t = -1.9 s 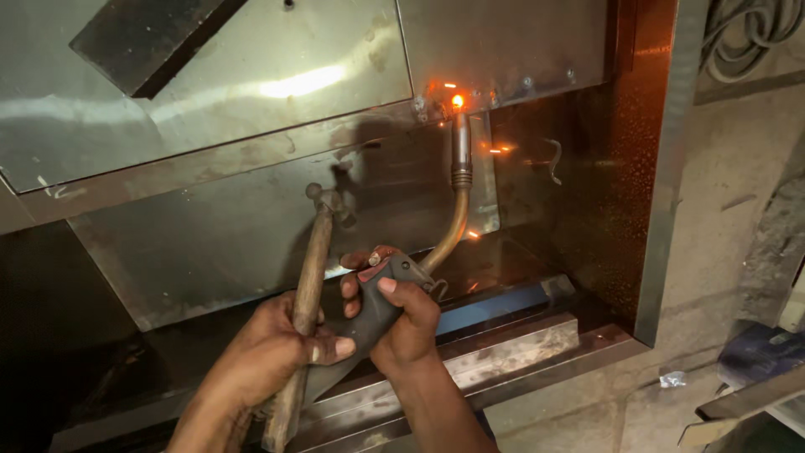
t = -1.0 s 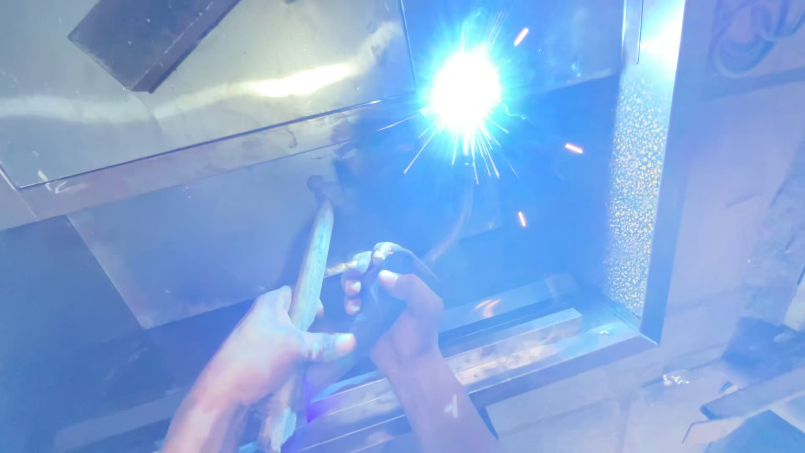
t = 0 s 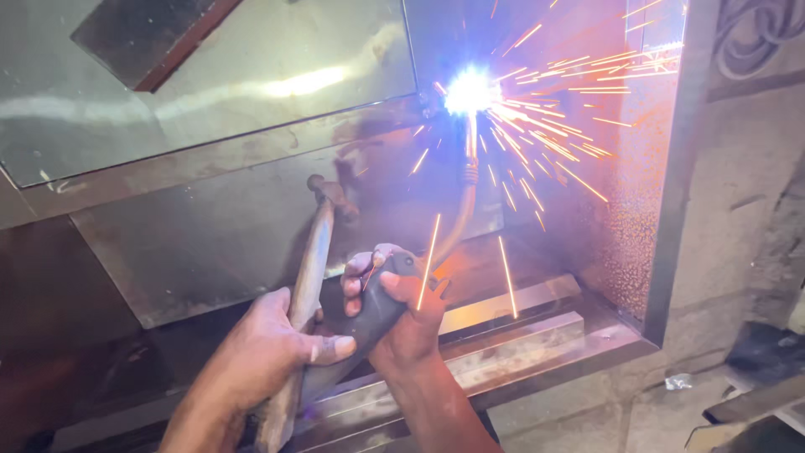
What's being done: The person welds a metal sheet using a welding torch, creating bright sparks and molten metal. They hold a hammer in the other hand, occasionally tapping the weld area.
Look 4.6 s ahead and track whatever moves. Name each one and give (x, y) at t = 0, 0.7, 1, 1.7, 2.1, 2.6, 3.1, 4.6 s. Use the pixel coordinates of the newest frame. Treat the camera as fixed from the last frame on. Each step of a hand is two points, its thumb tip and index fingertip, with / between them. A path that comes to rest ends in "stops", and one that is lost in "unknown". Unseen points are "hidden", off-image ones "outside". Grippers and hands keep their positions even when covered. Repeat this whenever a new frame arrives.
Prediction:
left hand: (349, 346)/(327, 312) (349, 345)/(331, 320) (350, 340)/(324, 321) (348, 344)/(324, 321) (345, 345)/(326, 314) (347, 346)/(321, 322) (348, 350)/(320, 328) (354, 348)/(343, 313)

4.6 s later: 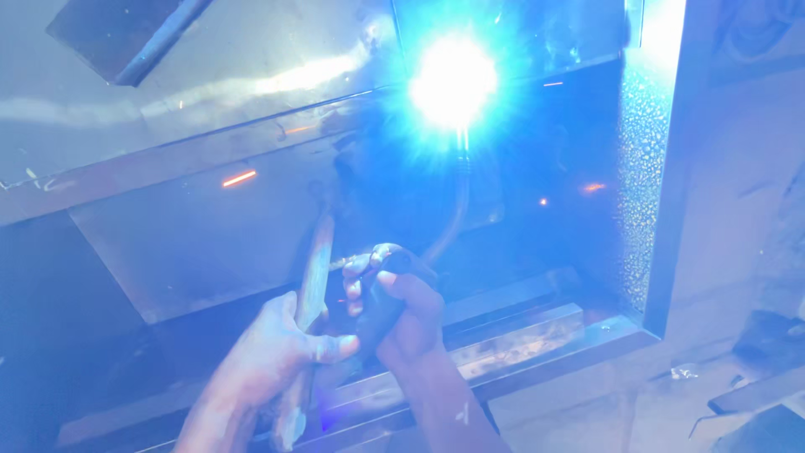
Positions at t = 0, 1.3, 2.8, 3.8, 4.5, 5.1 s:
wooden-handled ball-peen hammer: (311, 299) (313, 295) (309, 292) (306, 292) (297, 283) (296, 287)
left hand: (353, 342)/(342, 307) (354, 346)/(341, 311) (351, 342)/(348, 300) (354, 341)/(344, 306) (339, 334)/(331, 297) (338, 341)/(335, 306)
right hand: (388, 278)/(377, 261) (390, 273)/(377, 251) (390, 270)/(377, 253) (388, 271)/(374, 247) stops

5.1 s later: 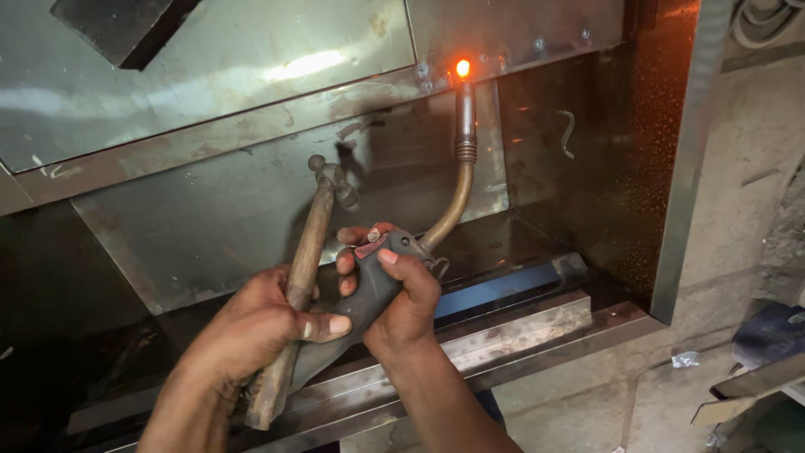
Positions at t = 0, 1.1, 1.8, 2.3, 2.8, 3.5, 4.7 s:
left hand: (345, 329)/(341, 294) (346, 327)/(341, 293) (350, 327)/(343, 293) (350, 325)/(332, 296) (354, 324)/(336, 300) (353, 333)/(330, 308) (351, 327)/(328, 297)

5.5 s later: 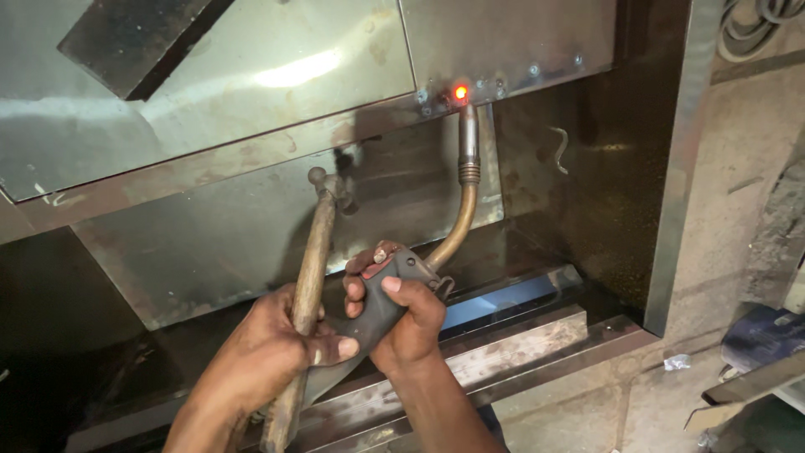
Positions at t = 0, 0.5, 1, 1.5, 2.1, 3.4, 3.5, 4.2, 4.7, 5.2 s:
left hand: (356, 344)/(329, 315) (355, 354)/(334, 321) (358, 344)/(337, 299) (359, 346)/(339, 317) (363, 345)/(340, 317) (361, 348)/(343, 316) (361, 349)/(342, 316) (354, 350)/(329, 319) stops

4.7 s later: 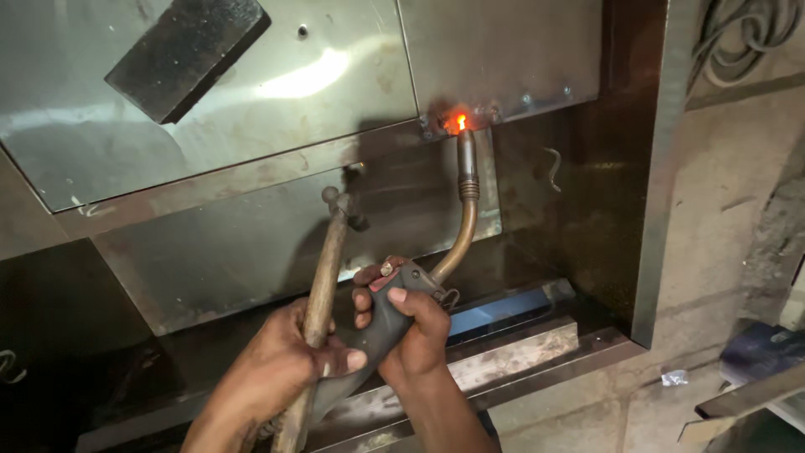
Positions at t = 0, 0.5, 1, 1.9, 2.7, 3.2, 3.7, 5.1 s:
wooden-handled ball-peen hammer: (320, 308) (317, 306) (315, 309) (288, 304) (294, 307) (290, 308) stops
gray welding torch with curved neck: (414, 281) (412, 278) (409, 278) (393, 270) stops
left hand: (361, 358)/(337, 331) (360, 352)/(337, 326) (359, 349)/(334, 323) (327, 343)/(324, 305) (332, 360)/(334, 317) (334, 355)/(322, 321) (332, 358)/(316, 328) (330, 355)/(328, 309)
right hand: (398, 293)/(387, 267) (396, 291)/(386, 272) (394, 285)/(382, 271) (373, 274)/(368, 261) (378, 288)/(362, 273) (378, 285)/(364, 269) (377, 286)/(364, 271) (374, 277)/(359, 258)

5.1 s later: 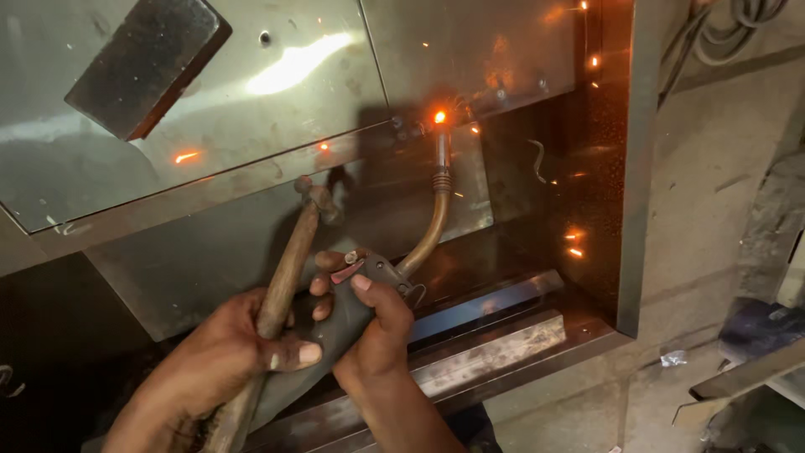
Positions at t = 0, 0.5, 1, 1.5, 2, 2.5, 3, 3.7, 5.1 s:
wooden-handled ball-peen hammer: (274, 310) (278, 312) (288, 313) (298, 314) (293, 311) (292, 310) (293, 309) (294, 312) (300, 316)
gray welding torch with curved neck: (380, 273) (382, 276) (386, 280) (390, 281) (388, 277) (389, 277) (388, 276) (389, 278) (397, 286)
left hand: (321, 356)/(319, 311) (325, 356)/(318, 320) (334, 360)/(317, 330) (339, 360)/(323, 331) (333, 357)/(308, 322) (340, 354)/(325, 320) (342, 351)/(319, 320) (340, 356)/(319, 330) (345, 366)/(323, 335)
right hand: (361, 278)/(346, 259) (365, 285)/(355, 261) (367, 293)/(358, 278) (374, 294)/(361, 274) (374, 290)/(363, 273) (373, 288)/(361, 261) (374, 288)/(361, 269) (374, 292)/(362, 266) (381, 301)/(367, 273)

